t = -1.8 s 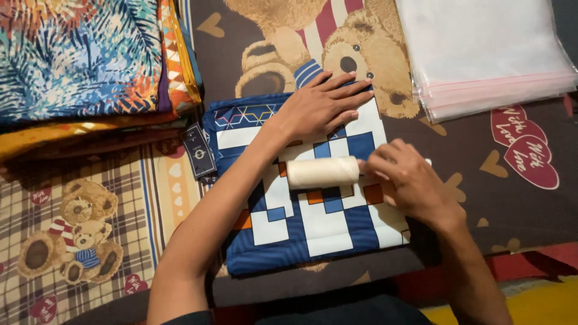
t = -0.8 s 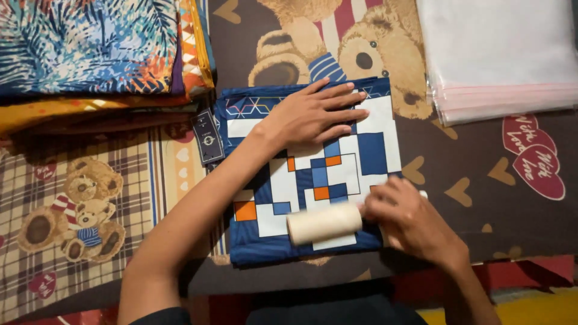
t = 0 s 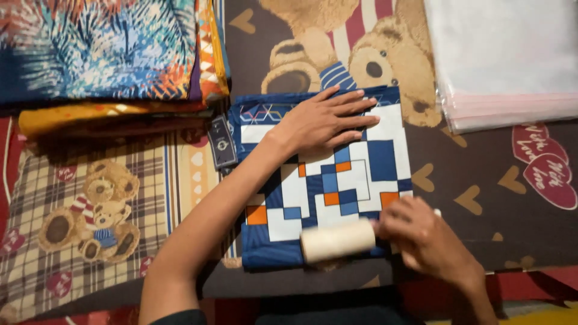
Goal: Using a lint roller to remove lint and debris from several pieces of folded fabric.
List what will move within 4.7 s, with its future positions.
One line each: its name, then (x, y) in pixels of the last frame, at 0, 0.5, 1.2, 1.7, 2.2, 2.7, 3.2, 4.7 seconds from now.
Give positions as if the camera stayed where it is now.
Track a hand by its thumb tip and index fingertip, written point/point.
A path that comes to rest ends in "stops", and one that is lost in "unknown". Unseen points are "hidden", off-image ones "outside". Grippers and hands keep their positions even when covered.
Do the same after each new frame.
white lint roller: (346, 239) (348, 248) (350, 251) (303, 246) (294, 239) (283, 232) (295, 248) (308, 203)
left hand: (359, 139)/(380, 118) (358, 139)/(380, 119) (359, 139)/(379, 116) (338, 127)/(355, 102) (336, 125)/(354, 102) (336, 123)/(354, 101) (336, 125)/(353, 101) (324, 114)/(341, 104)
right hand: (387, 234)/(380, 232) (391, 240)/(383, 241) (389, 241)/(385, 242) (356, 238)/(334, 236) (341, 234)/(330, 232) (330, 228)/(313, 222) (324, 253)/(328, 240) (347, 199)/(347, 209)

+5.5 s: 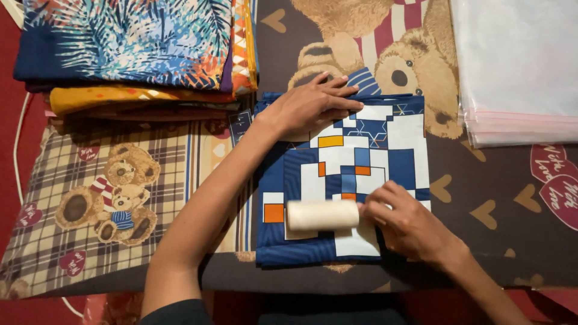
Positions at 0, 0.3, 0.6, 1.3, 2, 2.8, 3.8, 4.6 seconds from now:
white lint roller: (331, 215) (335, 203) (313, 168) (296, 200) (294, 187) (292, 112) (298, 107) (344, 174)
left hand: (346, 115)/(364, 108) (347, 113)/(365, 107) (337, 111)/(348, 103) (333, 112)/(337, 105) (329, 111)/(338, 106) (372, 239)/(399, 210) (372, 239)/(400, 210) (375, 260)/(406, 234)
right hand: (376, 211)/(369, 223) (376, 202)/(373, 216) (358, 170)/(354, 180) (335, 195)/(330, 200) (340, 181)/(333, 188) (330, 114)/(327, 120) (338, 108)/(337, 115) (384, 176)/(383, 176)

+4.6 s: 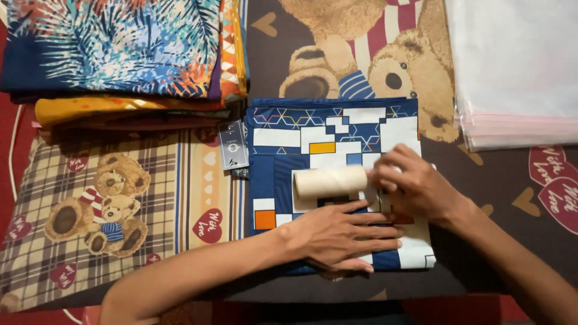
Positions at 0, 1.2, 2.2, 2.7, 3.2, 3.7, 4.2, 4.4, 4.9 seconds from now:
white lint roller: (339, 181) (336, 148) (334, 107) (372, 131) (376, 116) (376, 109) (385, 106) (401, 129) (399, 112)
left hand: (370, 270)/(402, 243) (371, 271)/(402, 243) (372, 272)/(402, 243) (380, 258)/(407, 234) (379, 254)/(404, 237) (379, 254)/(406, 237) (388, 252)/(409, 237) (393, 251)/(422, 232) (395, 250)/(424, 234)
right hand: (379, 183)/(378, 183) (379, 149)/(377, 154) (375, 111)/(372, 111) (411, 132)/(410, 136) (415, 123)/(413, 129) (417, 114)/(414, 119) (420, 117)/(423, 117) (438, 133)/(440, 135) (438, 121)/(438, 123)

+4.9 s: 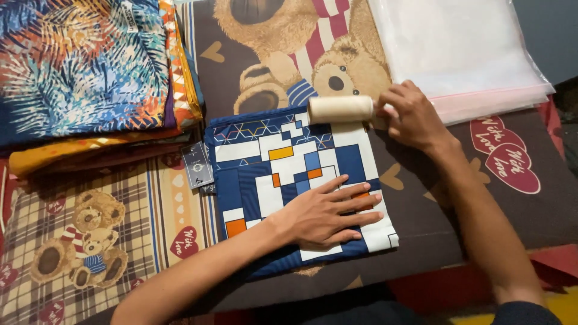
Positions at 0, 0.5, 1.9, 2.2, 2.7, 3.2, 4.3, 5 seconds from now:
white lint roller: (350, 109) (349, 106) (357, 138) (355, 150) (354, 134) (318, 143) (319, 161) (283, 143)
left hand: (360, 236)/(384, 216) (358, 237)/(384, 216) (364, 266)/(390, 240) (365, 266)/(390, 240) (365, 265)/(389, 240) (354, 268)/(379, 239) (353, 267)/(379, 241) (345, 256)/(372, 230)
right hand: (385, 111)/(385, 114) (382, 110)/(383, 110) (402, 144)/(393, 141) (397, 151)/(391, 150) (393, 142)/(387, 139) (361, 141)/(352, 144) (366, 154)/(355, 160) (331, 140)/(320, 142)

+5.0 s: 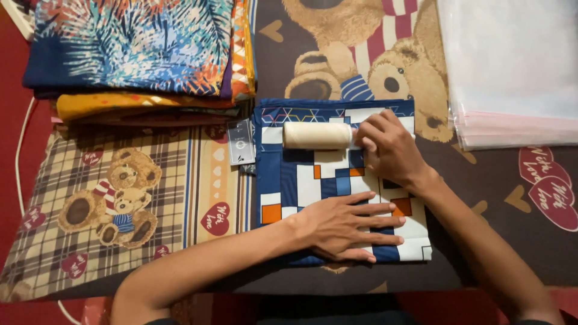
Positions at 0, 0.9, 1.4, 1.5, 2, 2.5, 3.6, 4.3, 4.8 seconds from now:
white lint roller: (326, 136) (323, 131) (311, 137) (295, 167) (289, 168) hidden (296, 223) (326, 176) (332, 181)
left hand: (373, 260)/(403, 239) (372, 259)/(402, 238) (374, 260)/(402, 237) (370, 260)/(396, 238) (360, 255)/(386, 233) (363, 169)/(379, 159) (330, 132)/(343, 125) (348, 122)/(360, 115) (354, 123)/(367, 113)
right hand: (376, 142)/(366, 141) (367, 136)/(360, 137) (361, 147)/(348, 144) (341, 163)/(335, 169) (338, 163)/(329, 168) (345, 168)/(336, 165) (333, 216)/(335, 224) (368, 180)/(364, 186) (375, 179)/(370, 191)

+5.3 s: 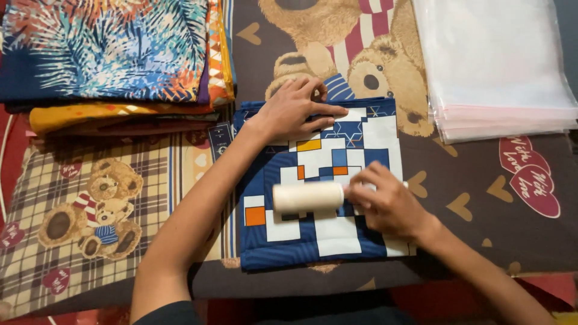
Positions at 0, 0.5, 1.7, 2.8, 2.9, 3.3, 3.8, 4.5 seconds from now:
white lint roller: (317, 196) (338, 181) (339, 169) (371, 202) (372, 216) (374, 216) (389, 208) (391, 245)
left hand: (335, 122)/(346, 111) (356, 121)/(374, 111) (358, 124)/(371, 111) (375, 134)/(391, 121) (374, 133)/(389, 121) (375, 134)/(390, 120) (375, 139)/(396, 124) (375, 143)/(396, 122)
right hand: (360, 191)/(356, 204) (381, 182)/(377, 191) (387, 171)/(382, 180) (416, 198)/(413, 206) (416, 209)/(413, 217) (421, 205)/(416, 215) (441, 204)/(427, 207) (450, 244)/(430, 245)

